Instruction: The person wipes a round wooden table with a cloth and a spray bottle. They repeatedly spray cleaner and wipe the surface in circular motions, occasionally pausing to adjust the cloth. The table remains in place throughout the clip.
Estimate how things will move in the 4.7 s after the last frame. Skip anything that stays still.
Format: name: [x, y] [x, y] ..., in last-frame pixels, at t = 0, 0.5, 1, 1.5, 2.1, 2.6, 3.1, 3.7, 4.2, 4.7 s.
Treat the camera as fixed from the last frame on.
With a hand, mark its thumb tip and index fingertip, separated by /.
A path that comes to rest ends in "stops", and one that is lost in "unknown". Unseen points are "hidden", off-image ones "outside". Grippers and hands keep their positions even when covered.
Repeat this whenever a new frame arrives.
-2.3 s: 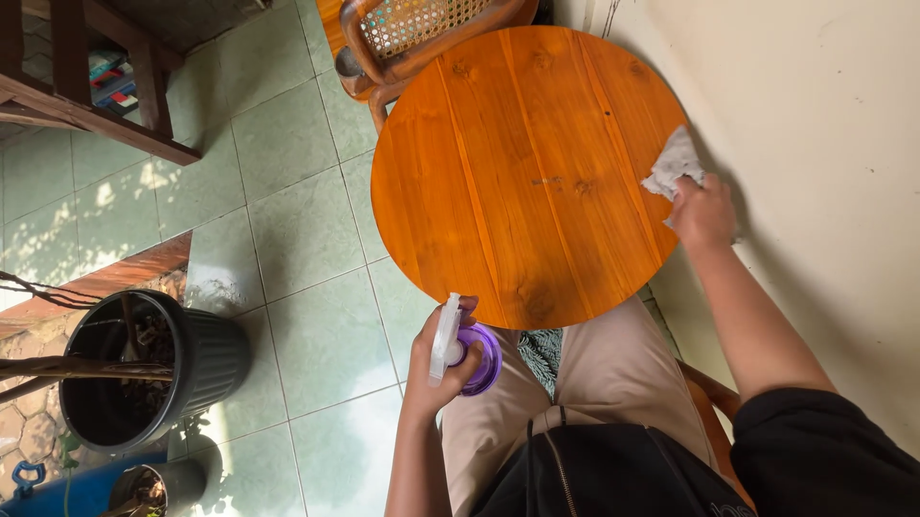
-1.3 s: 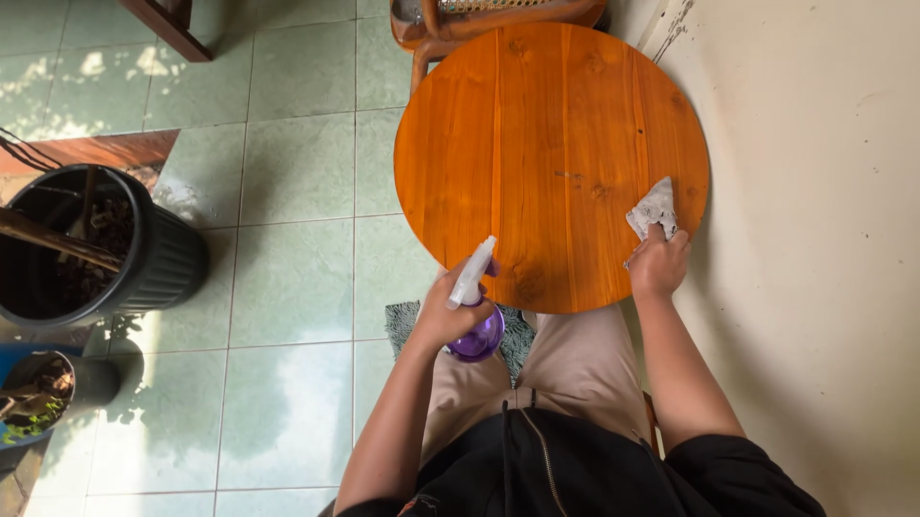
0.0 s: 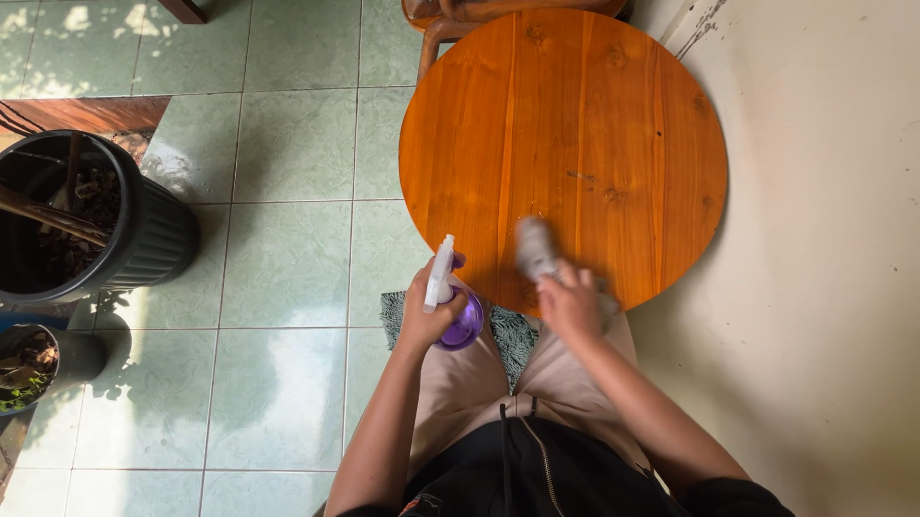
purple spray bottle: [451, 302] [451, 285] [451, 273] [431, 289] [435, 325] [419, 317] [399, 307] [382, 269] [402, 196] [403, 192]
grey cleaning cloth: [540, 256] [579, 164] [477, 177] [667, 194] [560, 239] [459, 252] [506, 316] [394, 174] [466, 34] [558, 82]
left hand: [465, 297]/[465, 262] [461, 281]/[464, 246] [463, 268]/[464, 236] [444, 282]/[447, 247] [451, 318]/[448, 282] [432, 309]/[431, 270] [407, 294]/[401, 259] [393, 258]/[386, 226] [407, 192]/[408, 164] [410, 188]/[404, 164]
right hand: [547, 295]/[543, 282] [587, 191]/[585, 187] [468, 211]/[476, 195] [634, 207]/[644, 202] [569, 260]/[579, 254] [470, 277]/[470, 269] [516, 324]/[514, 326] [394, 186]/[397, 195] [452, 30]/[467, 39] unknown

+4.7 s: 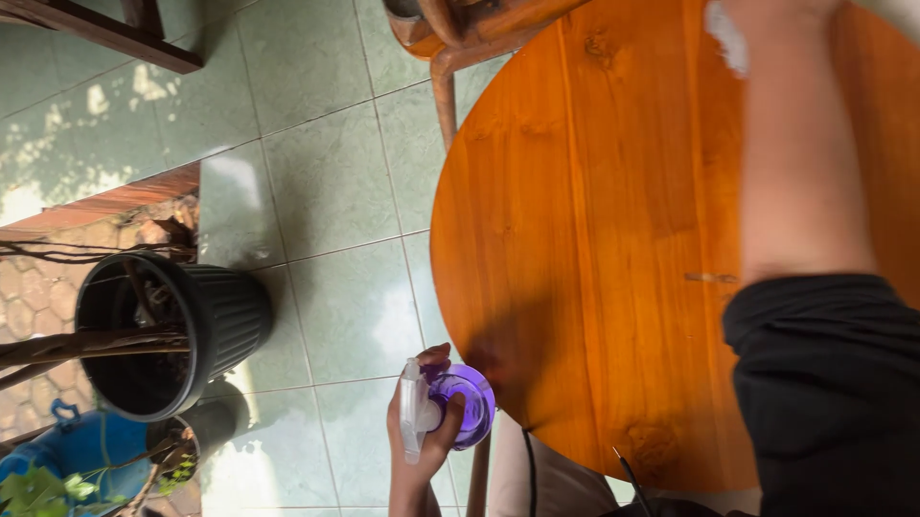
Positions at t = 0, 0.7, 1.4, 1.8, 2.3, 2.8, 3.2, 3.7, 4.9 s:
purple spray bottle: [448, 409] [507, 512] outside outside outside outside outside outside outside
grey cleaning cloth: [646, 120] [894, 183] [732, 456] [477, 433] [578, 394] [712, 248] [829, 295] [630, 311] outside
left hand: [456, 398]/[442, 356] [517, 494]/[500, 442] outside outside outside outside outside outside outside

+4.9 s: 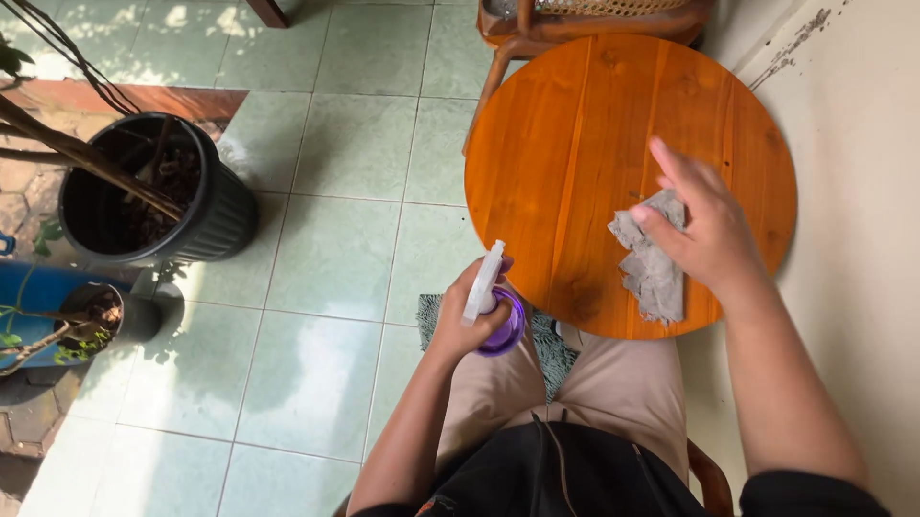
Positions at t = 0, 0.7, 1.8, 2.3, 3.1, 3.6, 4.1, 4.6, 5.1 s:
purple spray bottle: [492, 310] [503, 318] [529, 301] [531, 290] [512, 261] [509, 295] [520, 325] [526, 347] [529, 336]
grey cleaning cloth: [651, 256] [654, 252] [572, 191] [716, 154] [681, 88] [706, 208] [544, 262] [653, 238] [645, 221]
left hand: [506, 304]/[509, 262] [518, 312]/[520, 270] [538, 295]/[540, 259] [539, 283]/[545, 255] [524, 254]/[523, 232] [518, 287]/[524, 255] [534, 320]/[536, 283] [540, 340]/[544, 299] [544, 333]/[546, 293]
right hand: [626, 224]/[644, 159] [631, 237]/[644, 199] [587, 202]/[582, 187] [707, 162]/[713, 141] [693, 107]/[693, 75] [702, 220]/[712, 195] [565, 288]/[555, 261] [636, 265]/[647, 238] [658, 237]/[658, 212]

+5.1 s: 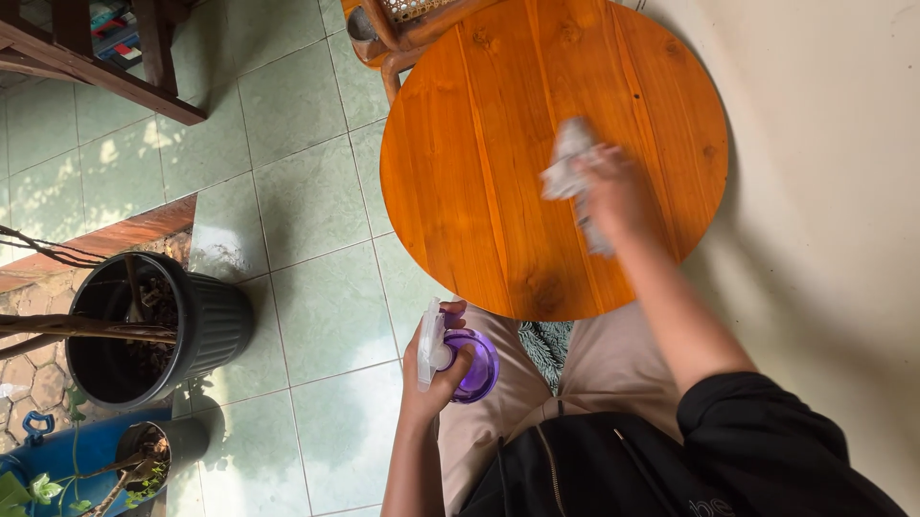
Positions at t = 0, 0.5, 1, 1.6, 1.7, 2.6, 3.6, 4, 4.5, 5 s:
purple spray bottle: [457, 360] [450, 342] [453, 321] [434, 303] [428, 300] [424, 286] [452, 339] [461, 371] [477, 359] [485, 289]
grey cleaning cloth: [574, 175] [455, 197] [676, 106] [395, 153] [445, 94] [453, 47] [435, 261] [691, 175] [503, 268] [638, 201]
left hand: [470, 351]/[460, 311] [457, 330]/[452, 294] [460, 309]/[457, 275] [442, 294]/[437, 263] [434, 290]/[430, 260] [431, 278]/[427, 252] [460, 327]/[454, 291] [471, 358]/[466, 318] [486, 346]/[484, 307] [496, 281]/[496, 259]
right hand: [592, 186]/[582, 163] [490, 219]/[450, 208] [671, 120]/[674, 88] [415, 159]/[399, 151] [450, 85]/[454, 91] [458, 41]/[461, 46] [465, 285]/[452, 265] [697, 189]/[695, 169] [528, 277]/[515, 263] [648, 224]/[637, 191]

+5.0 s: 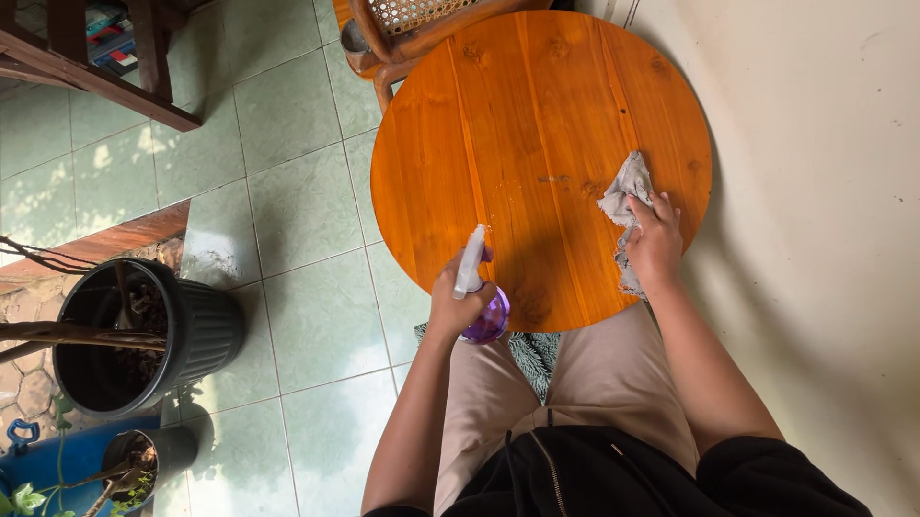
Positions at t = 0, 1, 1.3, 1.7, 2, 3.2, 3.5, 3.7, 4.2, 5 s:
purple spray bottle: [477, 294] [439, 339] [435, 339] [439, 326] [443, 330] [447, 340] [442, 331] [442, 328] [432, 316] [428, 300]
grey cleaning cloth: [630, 208] [525, 155] [630, 125] [434, 247] [682, 161] [439, 269] [603, 173] [642, 128] [482, 151] [445, 109]
left hand: [488, 286]/[489, 264] [451, 330]/[445, 297] [444, 326]/[440, 296] [451, 318]/[443, 286] [454, 320]/[448, 288] [463, 329]/[457, 294] [453, 322]/[449, 289] [449, 319]/[451, 287] [439, 307]/[438, 277] [435, 292]/[435, 264]
right hand: [639, 231]/[629, 198] [531, 157]/[541, 145] [616, 122]/[620, 116] [462, 250]/[447, 236] [679, 185]/[675, 153] [475, 301]/[449, 286] [605, 181]/[612, 163] [631, 152]/[627, 134] [486, 156]/[497, 157] [454, 108]/[460, 112]

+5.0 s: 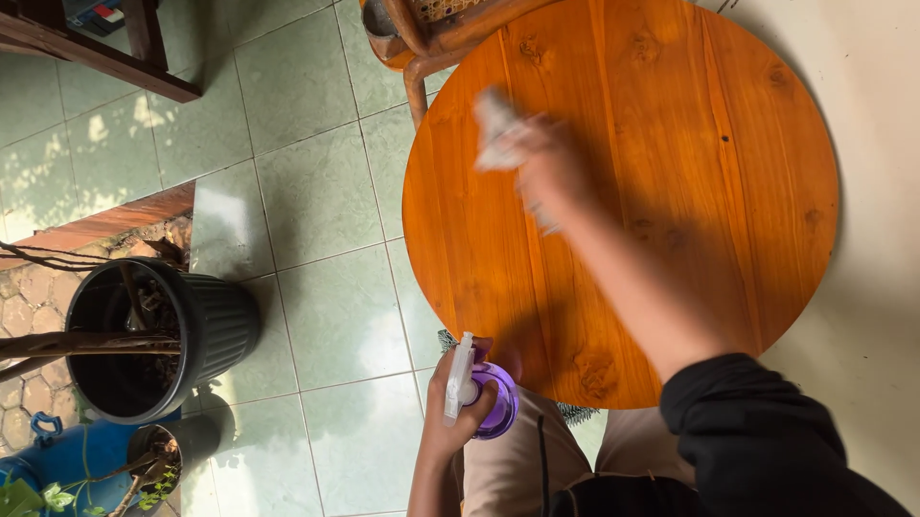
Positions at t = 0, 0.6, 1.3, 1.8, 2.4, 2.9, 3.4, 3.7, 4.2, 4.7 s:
purple spray bottle: [482, 395] [485, 365] [492, 386] [505, 485] [537, 512] [520, 506] [509, 485] [496, 465] [503, 426] [492, 404]
grey cleaning cloth: [502, 141] [462, 78] [802, 154] [458, 334] [645, 288] [674, 285] [483, 311] [487, 268] [622, 173] [651, 128]
left hand: [490, 386]/[489, 347] [494, 355]/[492, 320] [502, 377]/[501, 339] [521, 471]/[517, 425] [554, 502]/[552, 457] [538, 497]/[534, 451] [526, 474]/[516, 429] [511, 453]/[504, 409] [513, 417]/[509, 377] [501, 394]/[498, 358]
right hand: [513, 142]/[520, 144] [473, 98]/[467, 86] [813, 165]/[813, 133] [494, 374]/[468, 347] [640, 306]/[658, 286] [671, 308]/[674, 283] [502, 351]/[485, 311] [513, 281]/[501, 264] [616, 188]/[624, 178] [650, 125]/[657, 125]

